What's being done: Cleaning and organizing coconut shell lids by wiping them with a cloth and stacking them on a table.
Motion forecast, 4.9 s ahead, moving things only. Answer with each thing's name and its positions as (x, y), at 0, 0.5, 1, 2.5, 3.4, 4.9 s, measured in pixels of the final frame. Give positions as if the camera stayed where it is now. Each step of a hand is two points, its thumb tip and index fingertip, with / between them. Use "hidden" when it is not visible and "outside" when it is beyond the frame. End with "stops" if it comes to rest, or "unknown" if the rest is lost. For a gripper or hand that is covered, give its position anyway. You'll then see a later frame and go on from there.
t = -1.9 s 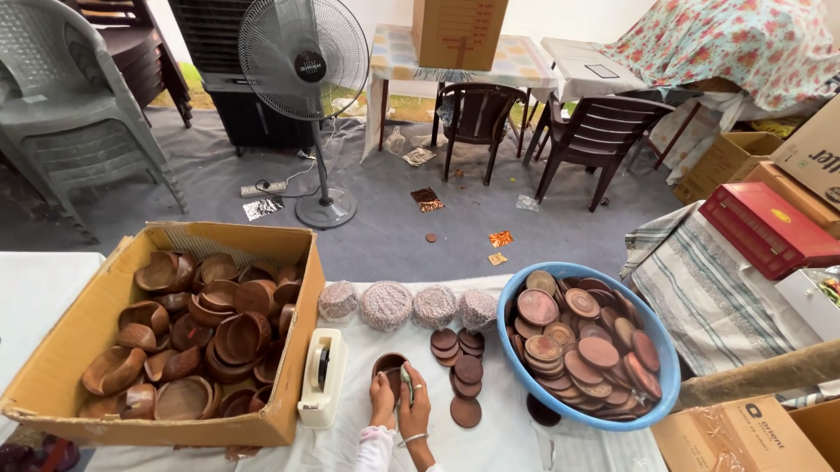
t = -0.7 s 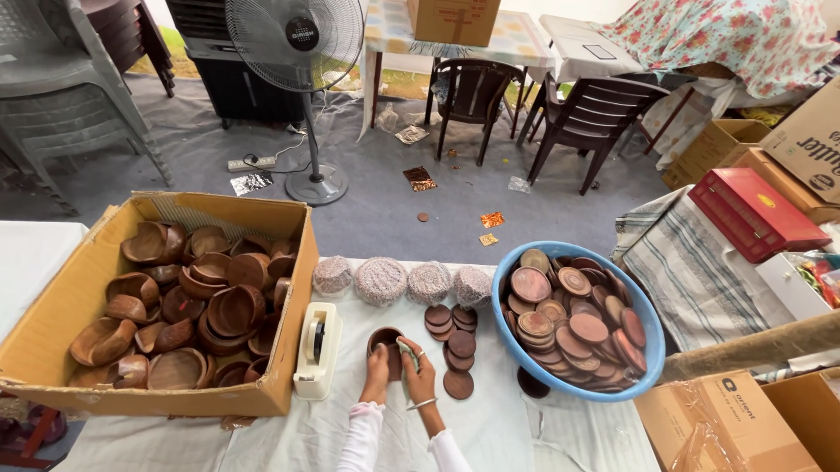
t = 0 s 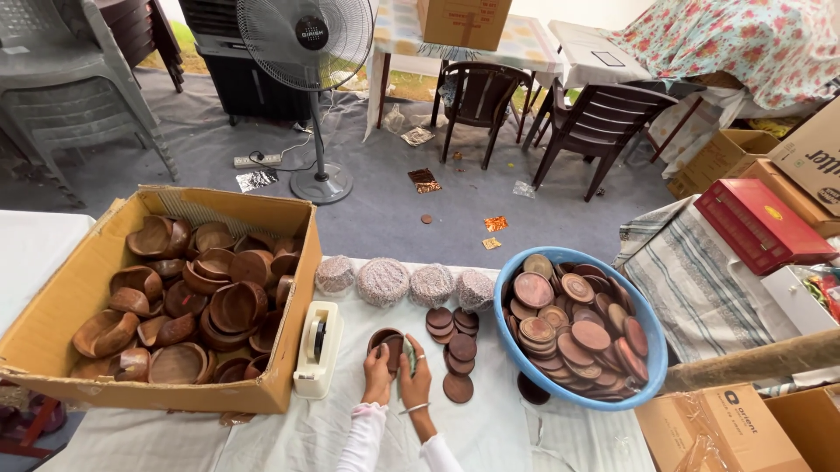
round brown coconut shell lid: (394, 353) (396, 368) (400, 379) (396, 372) (394, 364) (404, 377)
small green wiping cloth: (408, 351) (408, 356) (409, 358) (408, 356) (411, 366) (417, 370)
left hand: (384, 342)/(391, 341) (384, 348)/(398, 348) (394, 347)/(406, 355) (388, 351)/(399, 355) (390, 355)/(395, 356) (401, 358)/(411, 367)
right hand: (403, 353)/(407, 335) (404, 358)/(400, 341) (406, 359)/(400, 344) (405, 362)/(403, 345) (406, 367)/(408, 347) (418, 367)/(411, 354)

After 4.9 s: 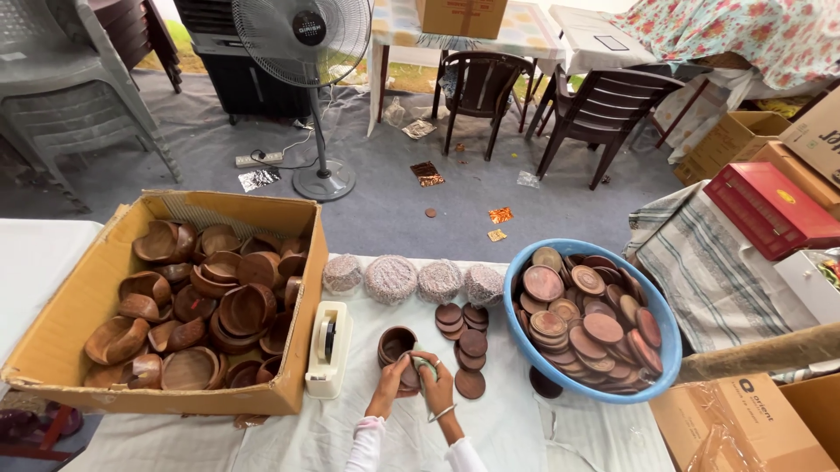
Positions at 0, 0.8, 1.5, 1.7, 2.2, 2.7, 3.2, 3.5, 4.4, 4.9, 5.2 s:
round brown coconut shell lid: (409, 375) (408, 371) (396, 364) (403, 369) (397, 356) (418, 377) (405, 383) (413, 390) (414, 393) (415, 392) (408, 381)
small green wiping cloth: (423, 367) (418, 371) (412, 372) (420, 371) (414, 372) (429, 370) (423, 390) (422, 371) stops
left hand: (406, 355)/(417, 364) (394, 353)/(411, 367) (388, 354)/(394, 359) (398, 356)/(396, 372) (397, 357)/(404, 371) (413, 366)/(416, 387) (399, 355)/(407, 371) (408, 364)/(415, 380) (406, 362)/(421, 373) (408, 368)/(419, 378) (403, 367)/(409, 364)
right hand: (423, 364)/(416, 351) (416, 366)/(409, 354) (408, 371)/(405, 357) (417, 372)/(412, 359) (409, 370)/(406, 354) (428, 367)/(422, 354) (419, 377)/(409, 371) (421, 375)/(411, 364) stops

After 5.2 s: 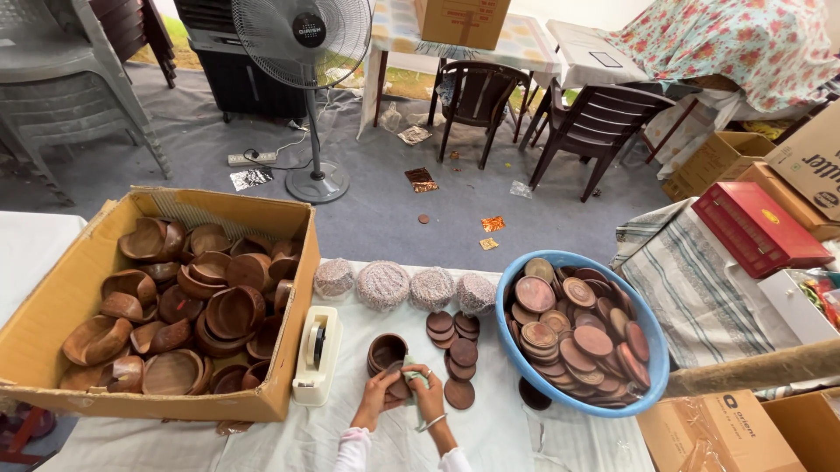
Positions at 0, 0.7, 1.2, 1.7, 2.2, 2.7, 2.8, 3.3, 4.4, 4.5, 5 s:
round brown coconut shell lid: (399, 385) (406, 394) (405, 399) (399, 387) (395, 388) (396, 395) (388, 370) (393, 365) (385, 396) (392, 392) (396, 411)
small green wiping cloth: (413, 375) (412, 378) (408, 378) (412, 381) (410, 380) (408, 381) (402, 384) (404, 395) (387, 380) (404, 377) (401, 400)
left hand: (395, 371)/(400, 368) (401, 379)/(406, 391) (400, 378)/(405, 392) (394, 370)/(400, 383) (389, 368)/(399, 380) (389, 373)/(400, 386) (382, 367)/(393, 369) (384, 359)/(385, 343) (378, 381)/(400, 377) (379, 377)/(405, 374) (396, 392)/(409, 389)
right hand: (413, 380)/(406, 369) (412, 379)/(404, 369) (409, 380)/(404, 369) (407, 382)/(400, 372) (403, 384)/(398, 372) (403, 387)/(397, 376) (399, 387)/(395, 373) (412, 378)/(412, 358) (395, 386)/(397, 361) (404, 386)/(407, 361) (396, 396)/(395, 377)

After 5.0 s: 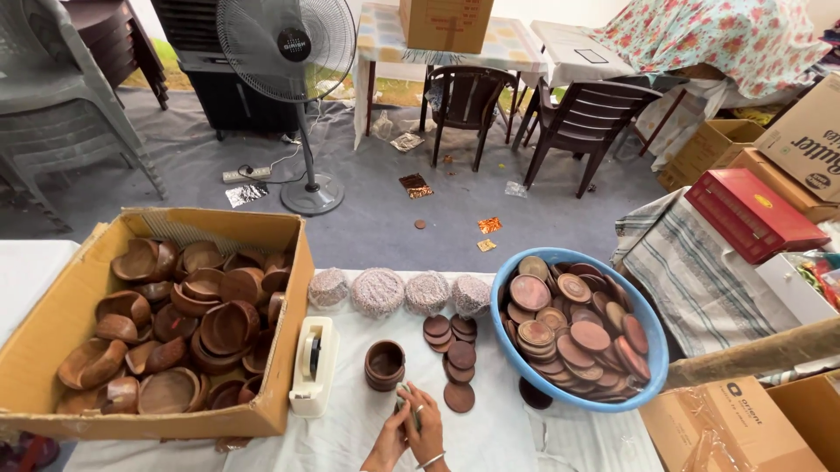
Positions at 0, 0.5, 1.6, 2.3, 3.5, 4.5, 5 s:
small green wiping cloth: (409, 409) (398, 399) (397, 382) (401, 387) (401, 392) (402, 394) (408, 386)
left hand: (404, 401)/(417, 397) (408, 396)/(416, 393) (404, 387)/(410, 378) (407, 394)/(414, 391) stops

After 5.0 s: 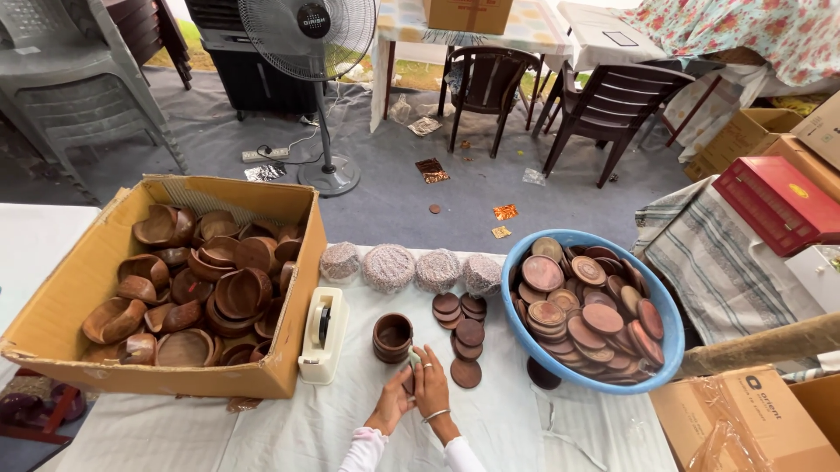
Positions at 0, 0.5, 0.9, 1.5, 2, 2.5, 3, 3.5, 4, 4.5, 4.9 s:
small green wiping cloth: (415, 358) (405, 364) (424, 357) (415, 375) (418, 371) (417, 371) (425, 374) (420, 378) (420, 374) (420, 371) (412, 369)
left hand: (406, 368)/(417, 358) (422, 373)/(412, 381) (400, 360)/(406, 348) (401, 364)/(429, 367) (382, 374)/(422, 373) (379, 373)/(418, 373) (376, 373)/(418, 371) (376, 373)/(417, 372) (372, 372)/(417, 370) stops
right hand: (415, 366)/(411, 349) (401, 370)/(402, 351) (405, 372)/(404, 348) (420, 385)/(416, 366) (418, 379)/(418, 357) (418, 380)/(416, 357) (420, 390)/(412, 367) (415, 394)/(407, 371) (412, 390)/(405, 367) (405, 387)/(398, 364) (406, 386)/(398, 362)

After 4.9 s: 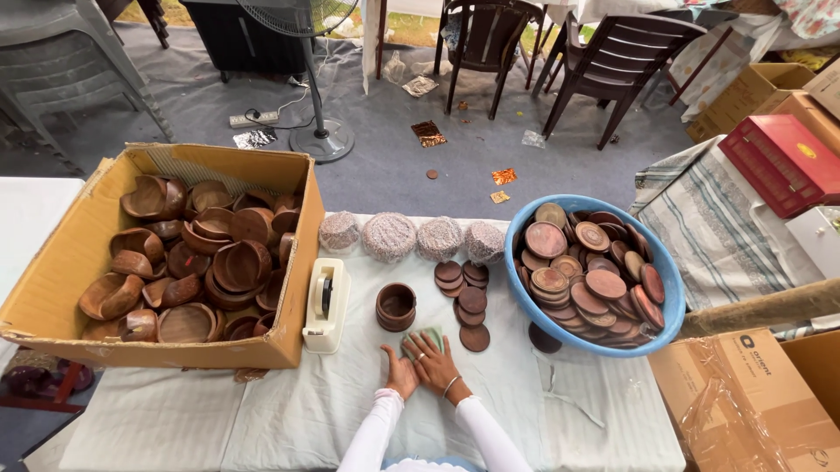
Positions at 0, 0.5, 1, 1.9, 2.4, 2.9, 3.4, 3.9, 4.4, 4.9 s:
left hand: (380, 342)/(426, 343) (380, 342)/(424, 341) (378, 342)/(424, 341) (420, 357)/(420, 340) (421, 357)/(422, 342) (420, 352)/(419, 346) (427, 356)/(424, 344) (420, 343)/(420, 343) (421, 344)/(419, 344) (421, 353)/(418, 338)
right hand: (419, 356)/(411, 333) (420, 358)/(415, 333) (421, 361)/(413, 335) (424, 348)/(418, 325) (429, 337)/(422, 324) (418, 342)/(409, 327) (436, 329)/(428, 322) (422, 340)/(415, 325) (423, 338)/(417, 327) (435, 330)/(428, 326)

